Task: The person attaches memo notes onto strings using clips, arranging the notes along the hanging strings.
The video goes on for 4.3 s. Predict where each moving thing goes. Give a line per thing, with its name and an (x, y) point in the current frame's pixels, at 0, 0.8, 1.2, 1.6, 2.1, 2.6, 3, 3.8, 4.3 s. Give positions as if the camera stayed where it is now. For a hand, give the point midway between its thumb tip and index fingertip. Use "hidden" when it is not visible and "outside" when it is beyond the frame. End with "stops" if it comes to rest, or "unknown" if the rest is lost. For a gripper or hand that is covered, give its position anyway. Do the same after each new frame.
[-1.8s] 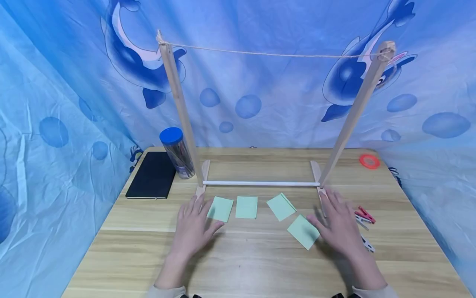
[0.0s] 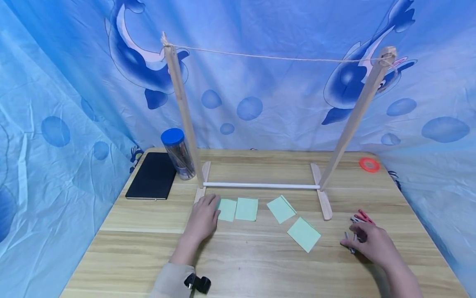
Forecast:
green memo note: (226, 209) (227, 212) (222, 215) (222, 205) (223, 203) (221, 194) (219, 191) (211, 155) (210, 129)
gray clothespin clip: (350, 242) (356, 232) (359, 231) (362, 232) (360, 220) (357, 206) (341, 198) (306, 152) (286, 106)
gray clothespin clip: hidden hidden hidden hidden (349, 219) (338, 223) stops
left hand: (215, 205) (217, 207) (211, 206) (210, 202) (210, 200) (205, 195) (200, 188) (192, 146) (189, 119)
right hand: (344, 239) (347, 231) (348, 233) (352, 236) (348, 220) (350, 210) (340, 196) (308, 150) (287, 100)

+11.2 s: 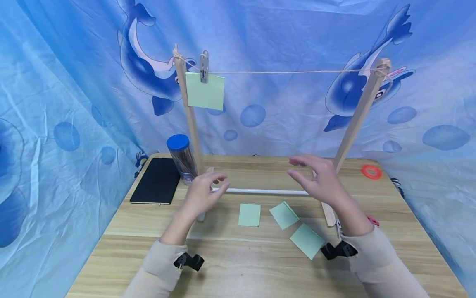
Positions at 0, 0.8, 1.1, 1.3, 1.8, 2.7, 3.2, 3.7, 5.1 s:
green memo note: (250, 215) (251, 215) (251, 221) (252, 221) (252, 222) (248, 219) (248, 214) (247, 208) (251, 139)
gray clothespin clip: (338, 227) (339, 229) (341, 228) (344, 226) (346, 227) (351, 216) (356, 215) (352, 210) (317, 135)
left hand: (224, 182) (245, 215) (242, 216) (244, 212) (243, 212) (239, 214) (237, 209) (236, 204) (232, 125)
right hand: (286, 167) (331, 215) (337, 226) (340, 226) (346, 234) (352, 218) (361, 213) (357, 212) (324, 130)

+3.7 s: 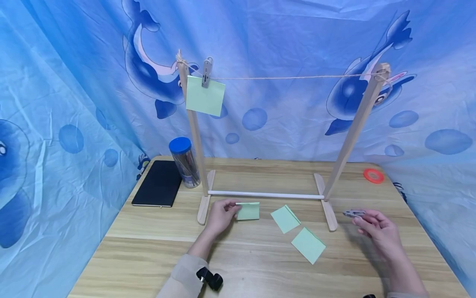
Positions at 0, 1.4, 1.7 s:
green memo note: (248, 211) (252, 142) hidden
gray clothespin clip: (354, 214) (318, 139) hidden
left hand: (237, 207) (234, 129) unknown
right hand: (359, 216) (325, 133) unknown

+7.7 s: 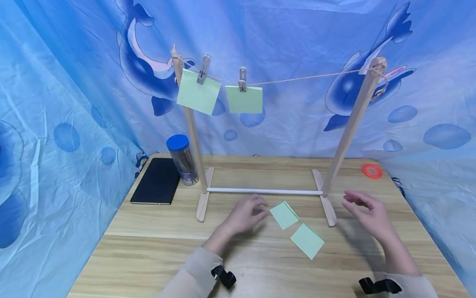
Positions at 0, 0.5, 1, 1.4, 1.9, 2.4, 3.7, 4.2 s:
green memo note: (284, 215) (287, 215) (281, 220) (281, 223) (279, 221) (276, 209) (283, 154) (287, 131)
red clothespin clip: hidden (368, 215) (368, 220) (366, 219) (363, 217) (371, 207) (338, 146) (334, 97)
left hand: (265, 210) (279, 213) (271, 211) (272, 214) (267, 212) (264, 200) (265, 141) (267, 118)
right hand: (343, 199) (356, 210) (358, 219) (356, 221) (354, 217) (362, 206) (340, 146) (338, 91)

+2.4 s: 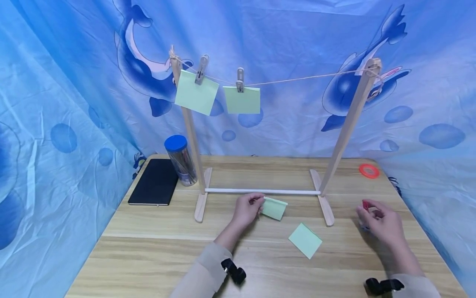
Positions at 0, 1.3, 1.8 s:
green memo note: (274, 209) (280, 153) (284, 130)
red clothespin clip: (368, 206) (335, 146) (331, 97)
left hand: (262, 200) (263, 141) (265, 118)
right hand: (360, 206) (337, 145) (334, 92)

